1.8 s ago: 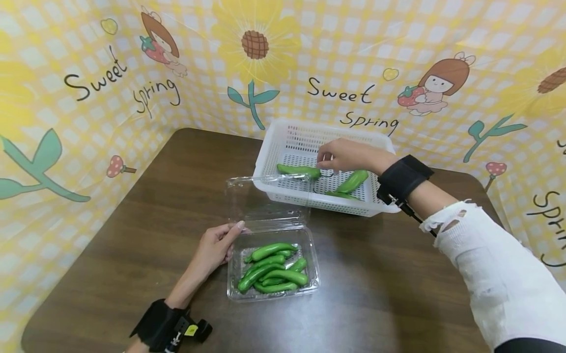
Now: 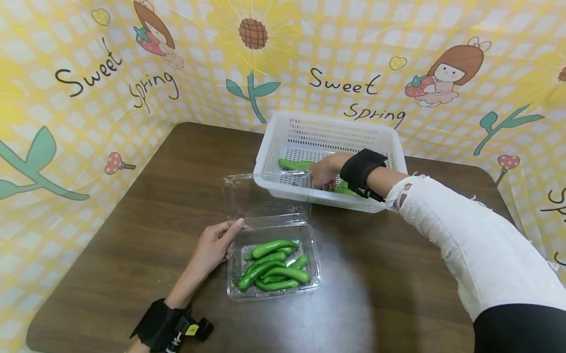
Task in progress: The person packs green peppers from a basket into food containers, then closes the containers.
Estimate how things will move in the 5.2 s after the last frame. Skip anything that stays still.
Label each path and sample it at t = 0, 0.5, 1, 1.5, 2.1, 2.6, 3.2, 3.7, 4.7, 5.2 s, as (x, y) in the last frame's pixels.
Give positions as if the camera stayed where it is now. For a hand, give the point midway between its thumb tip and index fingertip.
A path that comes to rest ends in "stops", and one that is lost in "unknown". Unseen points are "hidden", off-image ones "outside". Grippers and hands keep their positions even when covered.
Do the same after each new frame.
slim pointed green pepper: hidden hidden (306, 183) (310, 182) (312, 168) (322, 167) (341, 165) (348, 181) (314, 217) (288, 233)
right hand: (309, 187) (310, 191) (302, 187) (298, 184) (306, 175) (317, 172) (337, 172) (346, 188) (312, 223) (289, 237)

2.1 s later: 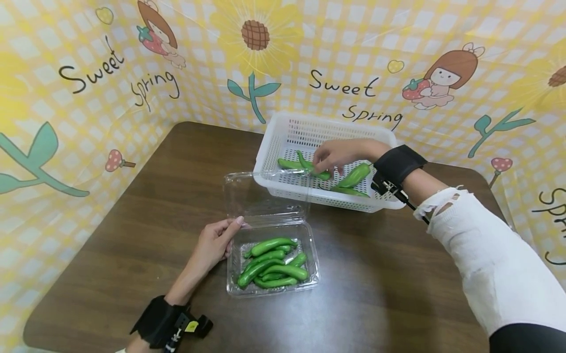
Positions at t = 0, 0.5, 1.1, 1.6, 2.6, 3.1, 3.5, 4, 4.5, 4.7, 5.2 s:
slim pointed green pepper: (311, 168) (322, 167) (340, 164) (347, 179) (313, 215) (287, 230) (274, 241) (268, 246) (268, 249) (268, 251) (268, 256)
right hand: (305, 174) (317, 171) (336, 172) (345, 187) (312, 220) (289, 234) (276, 243) (271, 248) (270, 251) stops

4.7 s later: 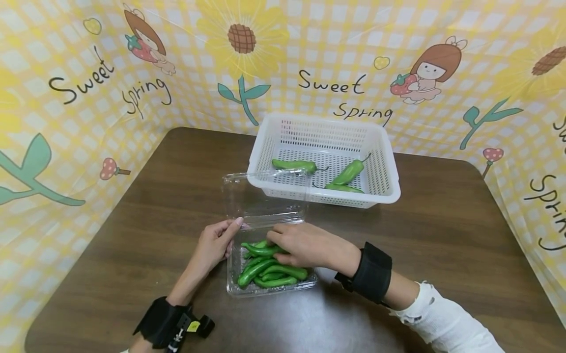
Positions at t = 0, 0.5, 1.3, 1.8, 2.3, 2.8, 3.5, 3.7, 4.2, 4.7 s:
right hand: (264, 252) (263, 254) (269, 233) (295, 217) (321, 177) (309, 152) (296, 158) (295, 162) (292, 168) (294, 169)

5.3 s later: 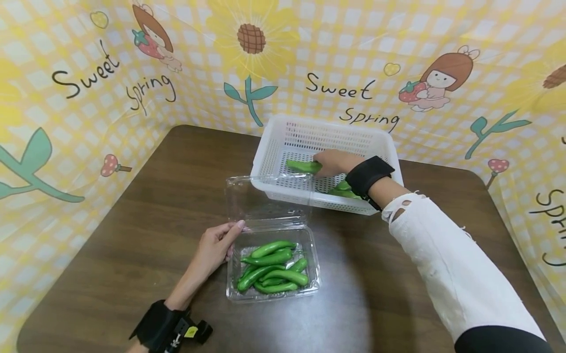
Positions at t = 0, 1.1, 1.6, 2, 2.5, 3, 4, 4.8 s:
large light green pepper: (307, 167) (326, 164) (339, 166) (352, 165) (362, 169) (363, 179) (302, 225) (271, 243)
right hand: (306, 173) (325, 169) (336, 172) (349, 173) (360, 176) (360, 186) (307, 227) (278, 240)

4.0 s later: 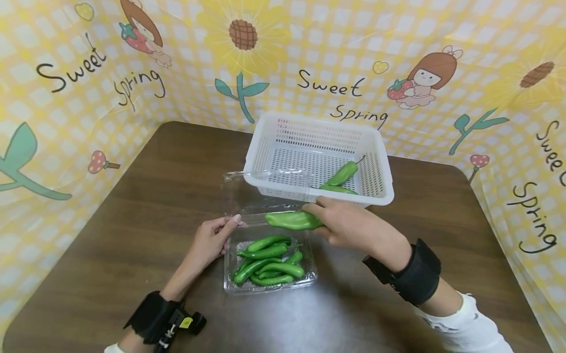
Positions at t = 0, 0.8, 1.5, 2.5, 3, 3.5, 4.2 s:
large light green pepper: (294, 220) (264, 239) (258, 239) (260, 243) (262, 235) (261, 239) (263, 240)
right hand: (300, 222) (271, 236) (265, 238) (266, 238) (270, 236) (267, 235) (273, 221)

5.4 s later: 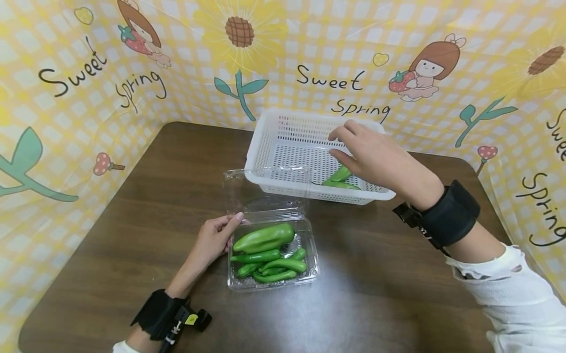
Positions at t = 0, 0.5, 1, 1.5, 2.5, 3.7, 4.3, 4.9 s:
thick green pepper with long stem: (341, 184) (341, 184) (341, 184) (341, 184) (342, 182) (347, 166) (354, 169) (340, 198)
right hand: (321, 150) (327, 155) (332, 166) (332, 180) (331, 188) (338, 168) (348, 174) (336, 204)

